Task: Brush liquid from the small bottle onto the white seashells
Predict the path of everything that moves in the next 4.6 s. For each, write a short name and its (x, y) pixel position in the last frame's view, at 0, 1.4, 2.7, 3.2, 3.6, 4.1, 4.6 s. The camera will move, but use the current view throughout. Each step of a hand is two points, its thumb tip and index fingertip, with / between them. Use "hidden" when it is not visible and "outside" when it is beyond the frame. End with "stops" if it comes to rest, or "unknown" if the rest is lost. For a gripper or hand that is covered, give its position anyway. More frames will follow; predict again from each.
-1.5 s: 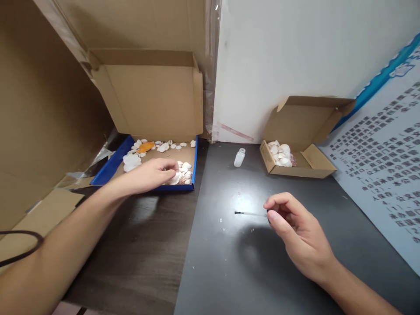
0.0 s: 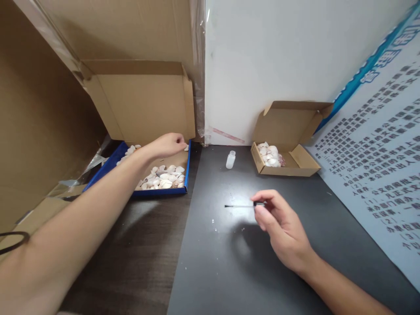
applicator brush with black cap: (245, 206) (280, 177) (270, 183) (271, 182) (272, 179) (276, 175) (277, 176)
small translucent bottle: (231, 159) (246, 175) (250, 183) (250, 182) (249, 181) (248, 179) (245, 175)
left hand: (183, 148)/(181, 150) (242, 181)/(239, 178) (246, 188)/(242, 183) (245, 187)/(241, 183) (244, 186)/(240, 181) (243, 184)/(238, 180) (243, 182)/(237, 178)
right hand: (256, 206)/(252, 203) (285, 179)/(291, 177) (275, 180)/(270, 176) (275, 174)/(269, 179) (279, 172)/(271, 175) (287, 169)/(279, 173) (289, 170)/(281, 173)

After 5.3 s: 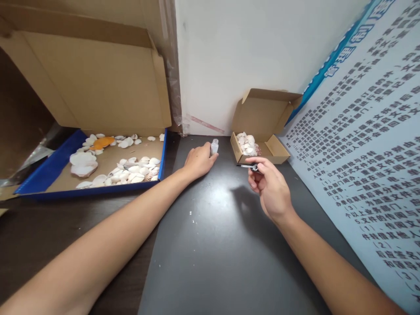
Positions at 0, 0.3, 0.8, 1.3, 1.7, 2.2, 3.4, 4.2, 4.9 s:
applicator brush with black cap: (250, 166) (243, 167) (224, 174) (220, 187) (219, 190) (221, 186) (221, 187) (214, 192) (216, 190)
small white seashell: hidden hidden (190, 194) (194, 195) (196, 192) (194, 186) (197, 185) (198, 187) (199, 189)
left hand: (216, 154)/(211, 155) (213, 158)/(209, 154) (192, 201)/(193, 199) (204, 196)/(198, 198) (200, 193)/(203, 194) (201, 184)/(195, 192) (200, 182)/(192, 197) stops
right hand: (256, 164)/(247, 161) (252, 165)/(245, 164) (229, 175)/(223, 174) (229, 185)/(222, 184) (229, 191)/(223, 185) (230, 193)/(222, 180) (227, 193)/(221, 184) (225, 200)/(215, 192) (226, 198)/(217, 190)

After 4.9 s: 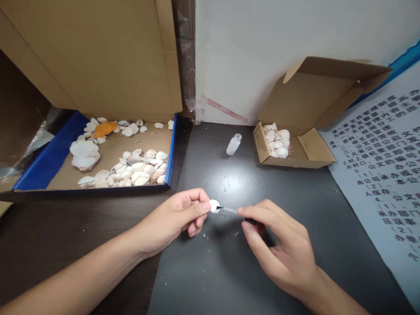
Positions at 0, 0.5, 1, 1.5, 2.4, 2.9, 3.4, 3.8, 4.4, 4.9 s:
applicator brush with black cap: (238, 212) (237, 217) (239, 213) (236, 217) (237, 211) (236, 221) (236, 214) (240, 214) (240, 210) (239, 215)

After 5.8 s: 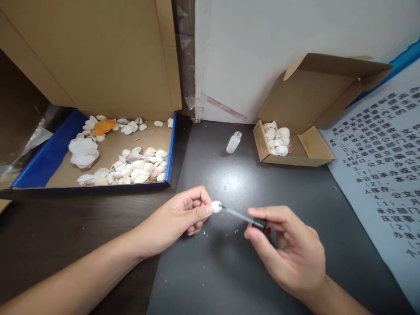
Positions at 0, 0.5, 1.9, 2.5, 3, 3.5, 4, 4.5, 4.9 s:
applicator brush with black cap: (243, 217) (243, 215) (241, 207) (259, 181) (254, 126) (246, 129) (242, 129) (244, 127) (255, 126)
small white seashell: (217, 207) (216, 207) (214, 211) (214, 210) (213, 213) stops
right hand: (246, 224)/(247, 215) (246, 220)/(245, 212) (248, 215)/(245, 209) (267, 185)/(267, 176) (257, 125)/(258, 119) (245, 125)/(247, 122) (244, 125)/(244, 122) (249, 126)/(247, 120) (261, 127)/(263, 119)

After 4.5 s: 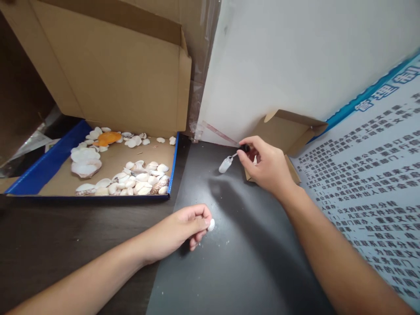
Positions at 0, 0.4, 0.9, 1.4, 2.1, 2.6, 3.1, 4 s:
applicator brush with black cap: (238, 153) (246, 153) (240, 215) (234, 221) (236, 217) (232, 222) (235, 219) (230, 221)
small white seashell: (211, 225) (211, 225) (211, 216) (212, 222) (212, 223) (211, 223) (211, 219) (211, 217)
left hand: (217, 219)/(206, 229) (216, 219)/(206, 229) (213, 211)/(206, 221) (214, 214)/(208, 225) (214, 215)/(206, 228) (214, 216)/(206, 227) (216, 214)/(207, 225) (214, 211)/(206, 221)
right hand: (241, 153)/(240, 148) (251, 155)/(251, 150) (247, 220)/(249, 211) (241, 222)/(241, 213) (244, 222)/(243, 214) (241, 224)/(242, 218) (243, 227)/(243, 216) (241, 231)/(238, 223)

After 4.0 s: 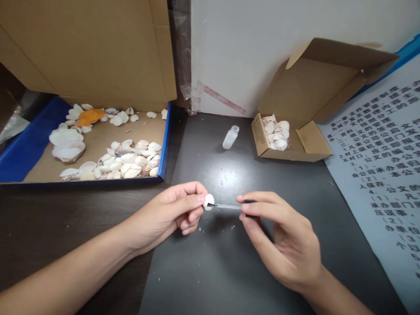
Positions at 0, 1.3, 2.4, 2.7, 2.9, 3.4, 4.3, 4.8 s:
applicator brush with black cap: (233, 207) (230, 206) (239, 197) (236, 203) (238, 200) (240, 199) (234, 202) (233, 199)
right hand: (248, 218)/(242, 210) (246, 218)/(238, 212) (249, 210)/(243, 201) (250, 210)/(244, 202) (249, 210)/(243, 201) (250, 211)/(244, 203) (248, 215)/(240, 206) (246, 211)/(239, 204)

